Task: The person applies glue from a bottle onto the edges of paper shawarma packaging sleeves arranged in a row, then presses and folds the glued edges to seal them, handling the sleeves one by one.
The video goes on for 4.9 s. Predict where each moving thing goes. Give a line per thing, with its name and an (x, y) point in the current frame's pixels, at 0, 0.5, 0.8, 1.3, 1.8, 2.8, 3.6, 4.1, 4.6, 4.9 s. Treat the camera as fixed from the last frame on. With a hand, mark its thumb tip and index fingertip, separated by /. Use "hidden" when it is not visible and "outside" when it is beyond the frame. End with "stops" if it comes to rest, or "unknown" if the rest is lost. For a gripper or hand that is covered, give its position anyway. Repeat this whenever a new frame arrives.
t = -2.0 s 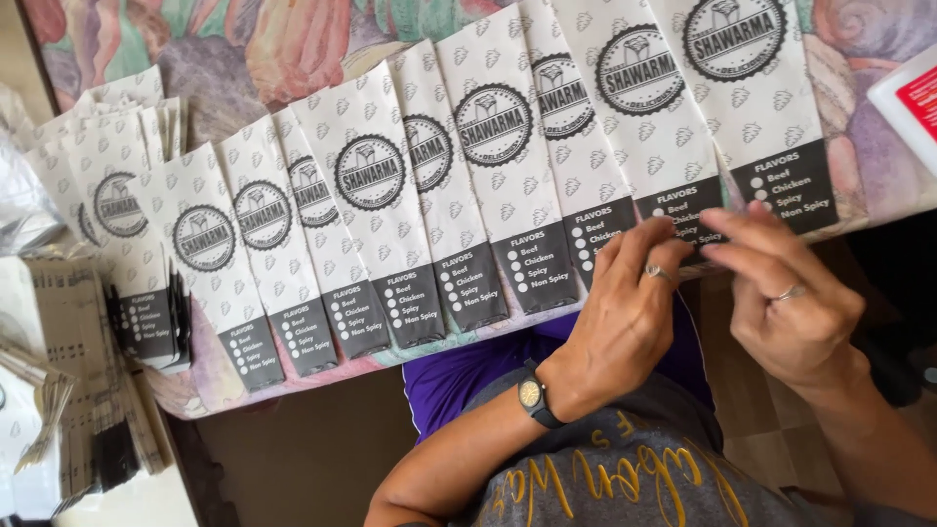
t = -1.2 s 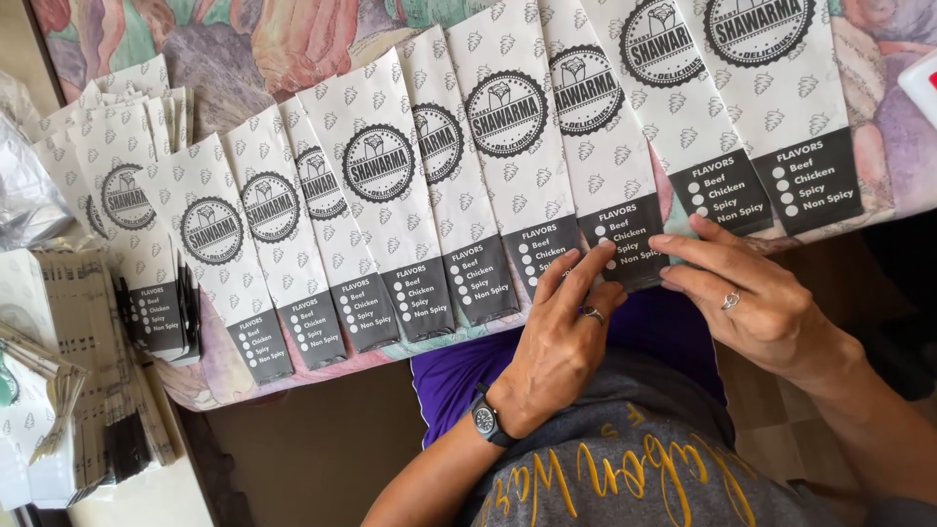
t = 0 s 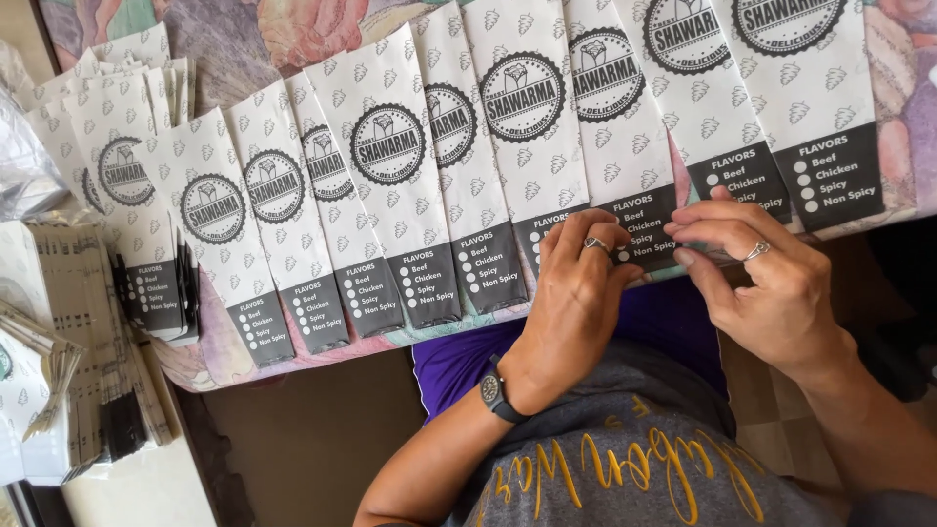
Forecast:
shawarma paper sleeve: (464, 161) (464, 161) (464, 161) (464, 161) (464, 161) (464, 161) (469, 164) (485, 167) stops
shawarma paper sleeve: (531, 135) (531, 135) (536, 141) (543, 145) (541, 144) (532, 147) (556, 129) stops
left hand: (633, 263)/(623, 253) (616, 285)/(629, 259) (555, 306)/(549, 282) (559, 310)/(559, 299) (560, 288)/(550, 294) (537, 289)/(544, 281) (490, 323)/(485, 307) (492, 323)/(495, 315) (492, 307)/(474, 311) (472, 313)/(473, 306)
right hand: (679, 241)/(675, 236) (698, 241)/(662, 243) (667, 260)/(656, 235) (606, 300)/(602, 285) (597, 274)/(606, 280) (581, 275)/(595, 265) (526, 318)/(516, 291) (533, 307)/(529, 299) (518, 293)/(515, 278) (527, 293)/(518, 278)

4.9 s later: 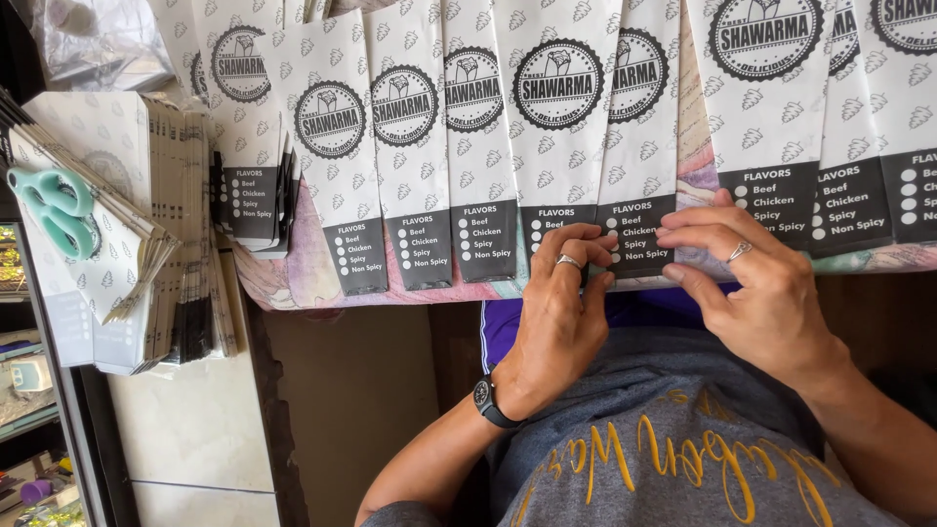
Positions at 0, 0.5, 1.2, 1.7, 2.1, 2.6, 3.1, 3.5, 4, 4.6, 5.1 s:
shawarma paper sleeve: (476, 130) (476, 130) (476, 130) (476, 130) (476, 130) (476, 130) (476, 130) (476, 130) (544, 132) (551, 135) (555, 133)
shawarma paper sleeve: (558, 123) (558, 123) (558, 123) (576, 124) (580, 120) (579, 121) (573, 123) (570, 122) (677, 105) stops
shawarma paper sleeve: (638, 119) (636, 123) (646, 105) (595, 85) stops
left hand: (594, 273)/(605, 264) (607, 268)/(612, 253) (551, 288)/(548, 266) (558, 291)/(576, 281) (575, 273)/(574, 274) (566, 272)/(564, 265) (565, 266)/(563, 247) (539, 265)/(558, 246) (641, 293)/(602, 223) (551, 292)/(560, 282) (558, 278)/(557, 277)
right hand: (662, 260)/(661, 242) (655, 258)/(655, 237) (673, 249)/(659, 228) (617, 286)/(617, 273) (621, 265)/(621, 265) (620, 257)/(613, 246) (623, 254)/(611, 243) (615, 259)/(609, 244) (702, 243)/(685, 220) (600, 284)/(602, 273) (612, 268)/(608, 270)

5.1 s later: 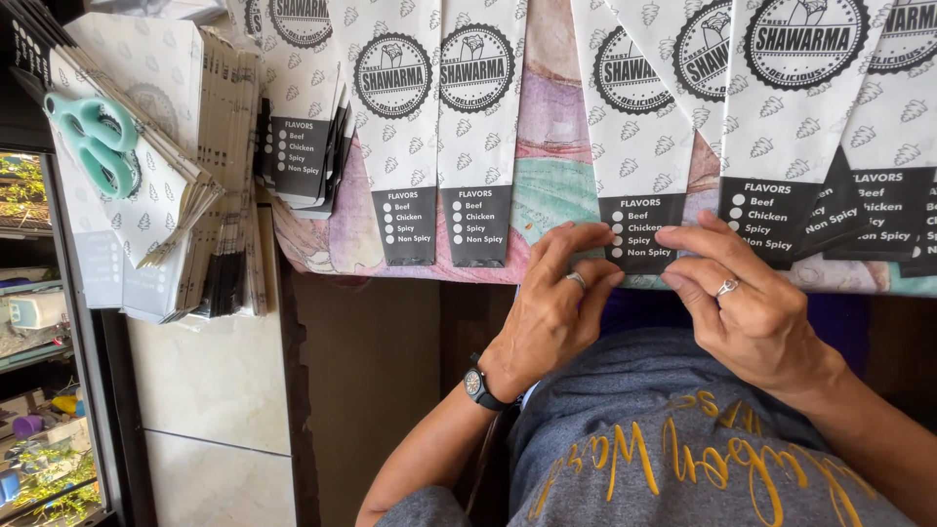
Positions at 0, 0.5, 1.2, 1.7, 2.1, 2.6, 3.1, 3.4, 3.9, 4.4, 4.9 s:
shawarma paper sleeve: (476, 111) (476, 111) (476, 111) (476, 111) (609, 111) (603, 115) (596, 117) (594, 117) (594, 118) (590, 115) (602, 114)
shawarma paper sleeve: (638, 116) (638, 119) (631, 118) (633, 115) (692, 130) (685, 138) stops
left hand: (613, 271)/(612, 270) (611, 271)/(610, 254) (600, 261)/(600, 242) (539, 233)/(544, 201) (678, 284)/(645, 204) (567, 280)/(572, 265) (571, 271)/(570, 267) (574, 265)/(557, 263) (574, 264)/(561, 239) (561, 259)/(555, 234) (497, 241)/(490, 198)
right hand: (672, 266)/(667, 268) (650, 254)/(661, 246) (644, 259)/(659, 240) (665, 257)/(647, 243) (727, 246)/(716, 231) (612, 284)/(612, 270) (619, 268)/(621, 264) (617, 259)/(626, 262) (617, 262)/(618, 253) (610, 255)/(610, 246) (612, 255)/(600, 239)

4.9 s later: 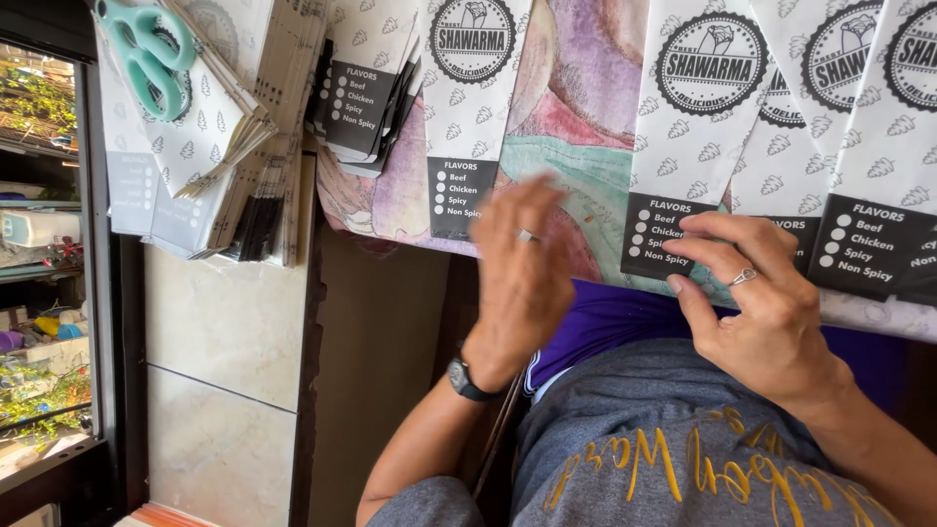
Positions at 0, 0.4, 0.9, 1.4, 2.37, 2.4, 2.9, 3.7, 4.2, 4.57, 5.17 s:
shawarma paper sleeve: (468, 88) (622, 100) (661, 103) (654, 105) (647, 106) (648, 106) (662, 100) (677, 83) hidden hidden hidden
shawarma paper sleeve: (697, 114) (770, 117) (783, 115) (783, 115) (783, 115) (783, 115) (783, 115) (783, 115) hidden hidden hidden
left hand: (554, 231)/(560, 186) (701, 270)/(659, 184) (599, 268)/(606, 230) (597, 271)/(601, 263) (588, 251)/(595, 223) (590, 248)/(595, 221) (596, 243)/(591, 213) (715, 162)/(651, 62) (935, 147)/(813, 42) (787, 147)/(770, 62) (614, 168)/(624, 150)
right hand: (677, 265)/(671, 246) (734, 265)/(726, 235) (632, 282)/(641, 259) (644, 275)/(649, 266) (650, 256)/(647, 243) (649, 257)/(645, 242) (632, 258)/(647, 235) outside outside outside outside

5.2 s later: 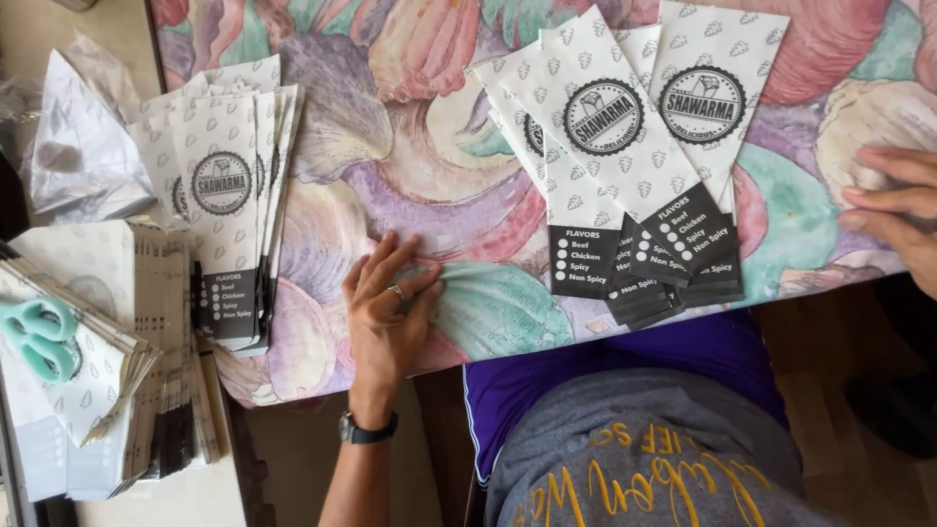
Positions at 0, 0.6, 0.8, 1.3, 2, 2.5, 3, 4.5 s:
bunch of shawarma paper sleeves: (630, 158) (630, 158) (616, 163) (589, 152) (543, 138) (548, 176) (545, 184) (590, 214)
left hand: (442, 284)/(440, 271) (489, 275)/(450, 257) (579, 218)/(546, 251) (614, 227)/(548, 189) (574, 207)/(517, 168) (549, 214)/(476, 169) (567, 216)/(501, 181) (486, 225)/(441, 153)
right hand: (842, 218)/(849, 199) (793, 191)/(828, 152) (674, 177)/(722, 122) (622, 185)/(687, 91) (630, 201)/(595, 107) (650, 230)/(635, 156) (623, 222)/(640, 196) (753, 187)/(750, 179)

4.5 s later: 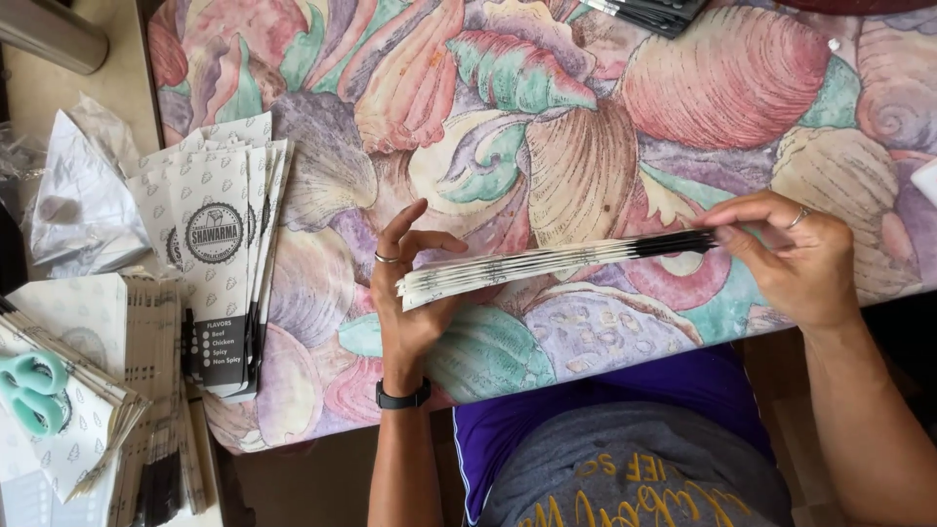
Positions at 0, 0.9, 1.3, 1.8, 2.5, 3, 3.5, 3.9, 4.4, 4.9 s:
left hand: (465, 273)/(420, 207) (465, 271)/(422, 206) (464, 272)/(424, 206) (459, 270)/(429, 224) (465, 270)/(431, 223) (473, 268)/(434, 221) (465, 269)/(425, 211) stops
right hand: (717, 230)/(714, 223) (712, 252)/(725, 239) (707, 239)/(719, 229) (711, 237)/(736, 222) (714, 250)/(725, 241) (706, 243)/(717, 224) (710, 240)/(720, 221) (702, 228)/(718, 218) (706, 250)/(720, 248) (682, 263)/(709, 222)

